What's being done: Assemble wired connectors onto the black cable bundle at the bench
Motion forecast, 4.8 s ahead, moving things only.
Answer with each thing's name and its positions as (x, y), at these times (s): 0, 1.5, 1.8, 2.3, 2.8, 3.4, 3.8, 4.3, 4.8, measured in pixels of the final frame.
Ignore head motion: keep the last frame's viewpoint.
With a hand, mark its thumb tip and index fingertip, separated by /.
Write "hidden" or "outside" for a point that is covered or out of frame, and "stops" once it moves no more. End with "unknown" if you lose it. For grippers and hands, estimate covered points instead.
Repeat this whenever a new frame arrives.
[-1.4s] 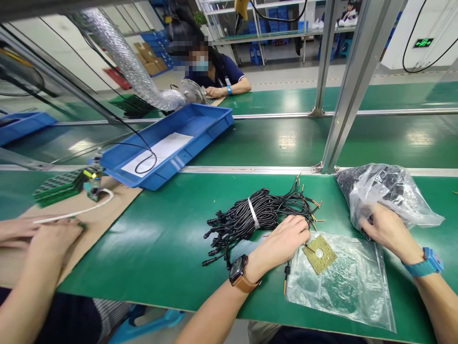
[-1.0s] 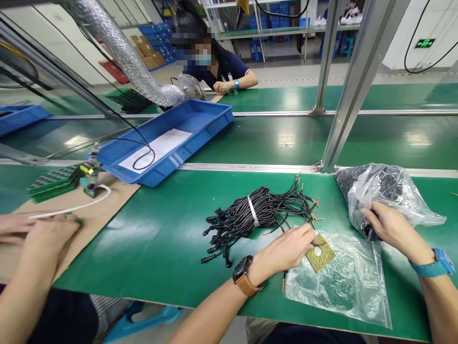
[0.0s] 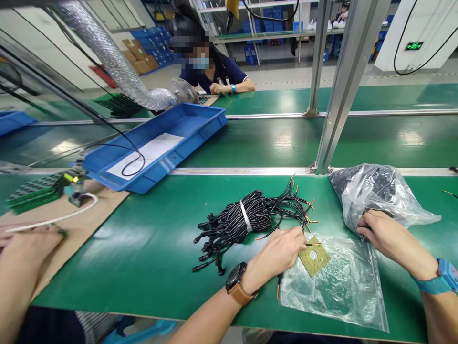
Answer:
small black connector sleeve: hidden hidden hidden hidden (338, 230) (324, 242) (322, 246) (319, 245) (316, 242)
left hand: (303, 242)/(298, 250) (295, 242)/(298, 247) (299, 244)/(298, 247) (303, 244)/(300, 248) (304, 243)/(305, 243) (314, 250)/(314, 257) (315, 248)/(314, 255) (313, 247)/(313, 254) (309, 243)/(307, 248)
right hand: (359, 227)/(364, 233) (324, 257)/(319, 251) (322, 262)/(317, 258) (324, 256)/(320, 254) (332, 234)/(329, 232) (326, 244)/(321, 241) (322, 251)/(316, 249) (321, 250)/(314, 246) (321, 246)/(316, 244)

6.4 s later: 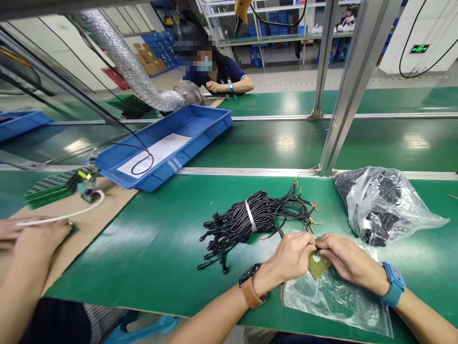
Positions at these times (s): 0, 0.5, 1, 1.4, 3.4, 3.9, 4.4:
black cable with stripped wire ends: (314, 244) (311, 240) (310, 240) (310, 241) (291, 276) (287, 277) (287, 277)
small black connector sleeve: hidden (320, 241) (317, 242) (315, 245) (295, 284) (288, 285) (288, 285)
left hand: (311, 245)/(311, 255) (312, 241)/(313, 245) (311, 241)/(311, 248) (311, 243)/(309, 252) (293, 277)/(288, 279) (303, 226)/(306, 227) (309, 224)/(307, 224)
right hand: (323, 251)/(318, 256) (323, 244)/(320, 242) (318, 247)/(315, 248) (317, 249)/(315, 251) unknown

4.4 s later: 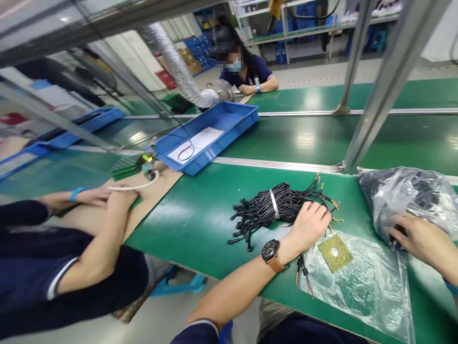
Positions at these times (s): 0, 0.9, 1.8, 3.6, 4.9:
black cable with stripped wire ends: (329, 227) (327, 240) stops
left hand: (328, 218)/(326, 218) (325, 241)/(319, 242) (325, 238)/(319, 242) outside (315, 233)/(318, 241)
right hand: (388, 228)/(387, 227) (397, 220)/(413, 238) (388, 225)/(388, 219) unknown

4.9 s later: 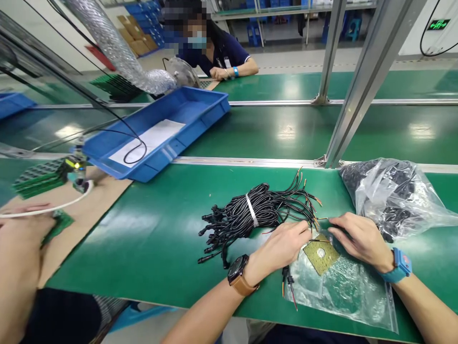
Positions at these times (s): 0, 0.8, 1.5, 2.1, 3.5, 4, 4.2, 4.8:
small black connector sleeve: (333, 226) (340, 223) (335, 228) (332, 234) (327, 238) (326, 238) (329, 233) (320, 239)
left hand: (300, 235)/(304, 242) (311, 235)/(307, 238) (324, 240)/(326, 242) (321, 237)/(322, 240) (319, 240)/(319, 244) (318, 242)/(319, 244) (318, 244)/(319, 234) (313, 236)/(309, 245)
right hand: (332, 230)/(328, 224) (338, 226)/(334, 221) (336, 229)/(331, 225) (334, 237)/(328, 234) (329, 241)/(324, 238) (328, 242)/(322, 240) (331, 238)/(325, 234) (323, 241)/(316, 243)

